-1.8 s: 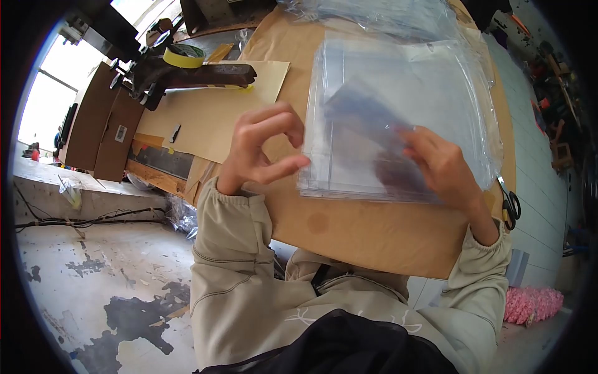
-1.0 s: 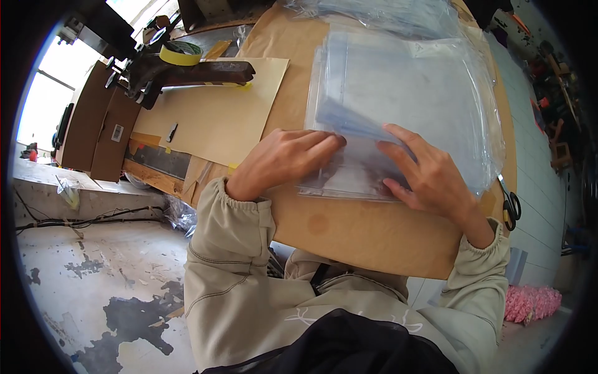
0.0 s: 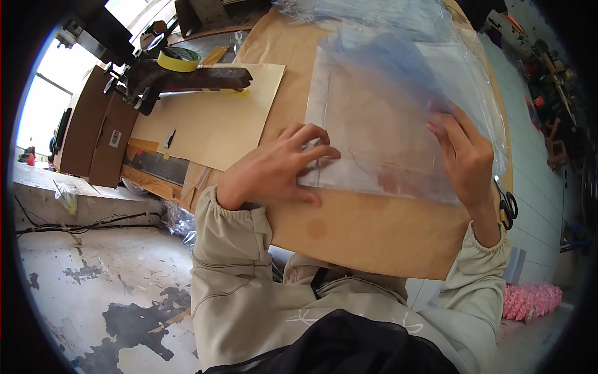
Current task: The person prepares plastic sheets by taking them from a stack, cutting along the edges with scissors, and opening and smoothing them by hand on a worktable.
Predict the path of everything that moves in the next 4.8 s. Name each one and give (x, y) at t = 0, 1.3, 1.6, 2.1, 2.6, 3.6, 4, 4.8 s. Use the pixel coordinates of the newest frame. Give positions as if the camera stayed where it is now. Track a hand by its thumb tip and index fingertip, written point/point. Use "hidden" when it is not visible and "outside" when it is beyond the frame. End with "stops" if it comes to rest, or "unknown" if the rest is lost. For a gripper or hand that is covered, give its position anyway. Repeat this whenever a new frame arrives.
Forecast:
stack of clear plastic sheets: (404, 112) (411, 112) (419, 114) (403, 102) (384, 60) (385, 41) (404, 38) (441, 103)
clear plastic sleeve: hidden hidden hidden hidden hidden outside (469, 169) (377, 222)
left hand: (319, 195)/(327, 160) (326, 173)/(353, 145) (328, 173)/(363, 151) (364, 163)/(410, 149) (364, 119)/(398, 110) (362, 88)/(391, 78) (371, 72)/(397, 55) (280, 269)/(278, 267)

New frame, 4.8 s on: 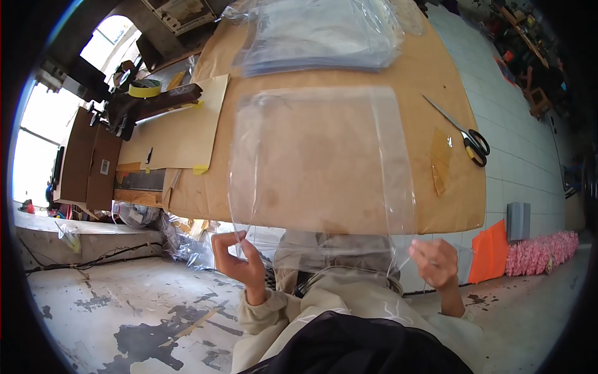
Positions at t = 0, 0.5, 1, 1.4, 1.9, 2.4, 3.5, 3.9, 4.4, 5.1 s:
clear plastic sleeve: (320, 178) (310, 157) (315, 149) (316, 147) (312, 149) (312, 147) (312, 146) (312, 146) (302, 150) (295, 160)
black and yellow scissors: (465, 134) (465, 134) (472, 157) (426, 255) (413, 252) (411, 247) (411, 243) (449, 235) (453, 162) (453, 162)
left hand: (243, 239)/(240, 237) (381, 257)/(391, 220) (377, 238)/(389, 212) (383, 216)/(396, 193) (382, 214)/(397, 196) (381, 213)/(397, 196) (380, 215)/(396, 196) (381, 212)/(392, 192) (363, 235)/(366, 201) (327, 249)/(335, 235)
right hand: (417, 249)/(412, 252) (462, 179)/(459, 167) (479, 172)/(479, 147) (416, 278)/(417, 255) (393, 260)/(404, 249) (394, 261)/(404, 249) (392, 258)/(402, 250) (431, 250)/(444, 239) (401, 200)/(407, 188) (519, 105)/(516, 98)

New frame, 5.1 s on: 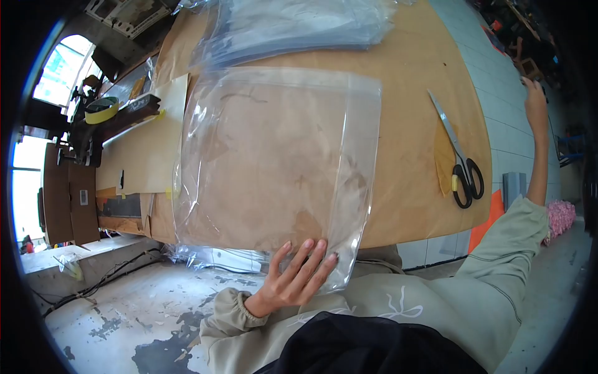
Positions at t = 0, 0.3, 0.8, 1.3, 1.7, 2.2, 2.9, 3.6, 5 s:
clear plastic sleeve: (276, 168) (285, 163) (299, 160) (308, 161) (308, 162) (309, 164) (308, 164) (299, 172) (299, 166)
black and yellow scissors: (462, 160) (462, 160) (452, 199) (431, 236) (430, 237) (430, 235) (430, 236) (454, 166) (454, 166)
left hand: (323, 266)/(330, 252) (358, 284)/(365, 239) (390, 273)/(400, 208) (402, 269)/(422, 214) (402, 268)/(424, 216) (404, 271)/(425, 214) (402, 270)/(425, 215) (377, 294)/(390, 251) (370, 288)/(396, 261)
right hand: (526, 87)/(521, 79) (496, 153)/(496, 123) (442, 239)/(448, 192) (415, 258)/(422, 235) (414, 256)/(423, 233) (410, 254)/(420, 232) (415, 254)/(422, 233) (407, 201)/(402, 187) (391, 145)/(379, 134)

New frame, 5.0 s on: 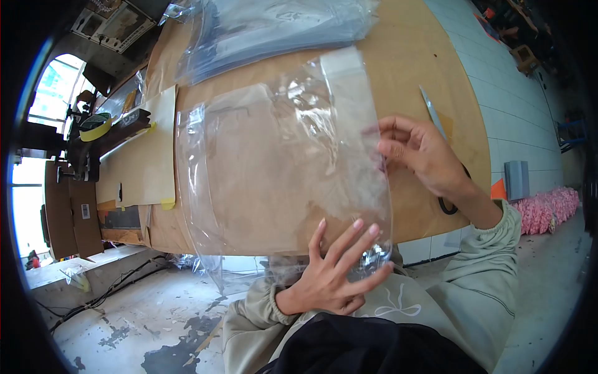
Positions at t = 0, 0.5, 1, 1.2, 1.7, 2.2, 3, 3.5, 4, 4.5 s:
clear plastic sleeve: (285, 173) (282, 179) (321, 162) (352, 161) (347, 181) (347, 186) (172, 240) (266, 176) (292, 167) (291, 166)
black and yellow scissors: (439, 126) (439, 126) (439, 126) (439, 126) (439, 126) (439, 126) (439, 126) (439, 126) (439, 126) (451, 174)
left hand: (365, 291)/(390, 264) (373, 268)/(349, 258) (381, 286)/(372, 242) (340, 323)/(317, 303) (318, 278)/(302, 254) (325, 287)/(314, 264) (214, 349)/(181, 312) (377, 273)/(390, 264) (380, 260)/(384, 234) (357, 243)/(380, 224)
right hand: (378, 146)/(366, 134) (385, 234)/(381, 207) (455, 188)/(454, 174) (472, 183)/(469, 174) (331, 293)/(345, 269) (372, 240)/(373, 239) (226, 371)/(213, 364) (390, 247)/(382, 227) (403, 230)/(400, 221) (452, 199)/(463, 170)

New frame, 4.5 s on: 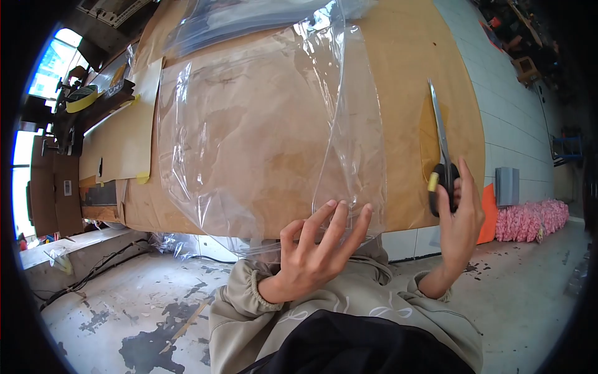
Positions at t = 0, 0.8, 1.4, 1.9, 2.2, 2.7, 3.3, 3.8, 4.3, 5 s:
clear plastic sleeve: (271, 140) (287, 155) (281, 135) (282, 135) (282, 137) (282, 141) (279, 141) (279, 141) (279, 140) (267, 152)
black and yellow scissors: (445, 161) (445, 226) (400, 244) (395, 243) (398, 242) (398, 247) (396, 244) (396, 241) (396, 240) (434, 149)
left hand: (338, 229)/(364, 209) (350, 255)/(377, 266) (351, 228)/(379, 229) (348, 221)/(383, 230) (349, 225)/(384, 235) (351, 225)/(385, 235) (351, 225)/(383, 233) (352, 224)/(384, 231) (350, 223)/(384, 230) (326, 253)/(352, 272)
right hand: (444, 191)/(457, 161) (403, 245)/(423, 217) (384, 290)/(378, 248) (376, 288)/(378, 247) (378, 288)/(380, 246) (374, 295)/(381, 248) (369, 288)/(379, 251) (364, 284)/(378, 253) (365, 280)/(380, 252) (443, 180)/(453, 143)

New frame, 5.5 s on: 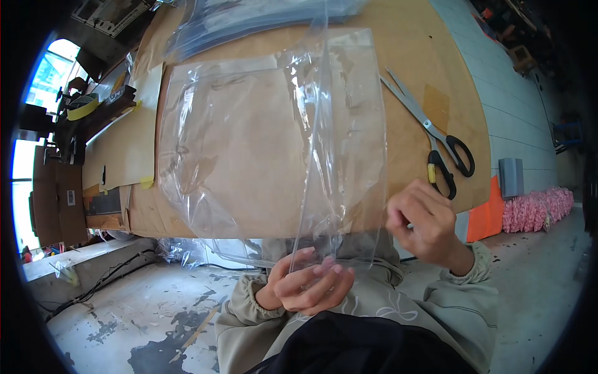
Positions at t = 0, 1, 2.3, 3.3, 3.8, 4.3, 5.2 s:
clear plastic sleeve: (276, 150) (264, 161) (289, 144) (311, 134) stops
black and yellow scissors: (434, 134) (434, 134) (434, 135) (433, 246) (429, 242) stops
left hand: (330, 267)/(351, 275) (348, 287)/(326, 291) (382, 230)/(388, 201) (409, 234)/(414, 231) (411, 234)/(413, 233) stops
right hand: (392, 203)/(399, 205) (466, 122)/(470, 101) (435, 165)/(440, 142) (425, 279)/(415, 252) (410, 276)/(414, 249) (409, 276)/(417, 250) (407, 266)/(419, 249)

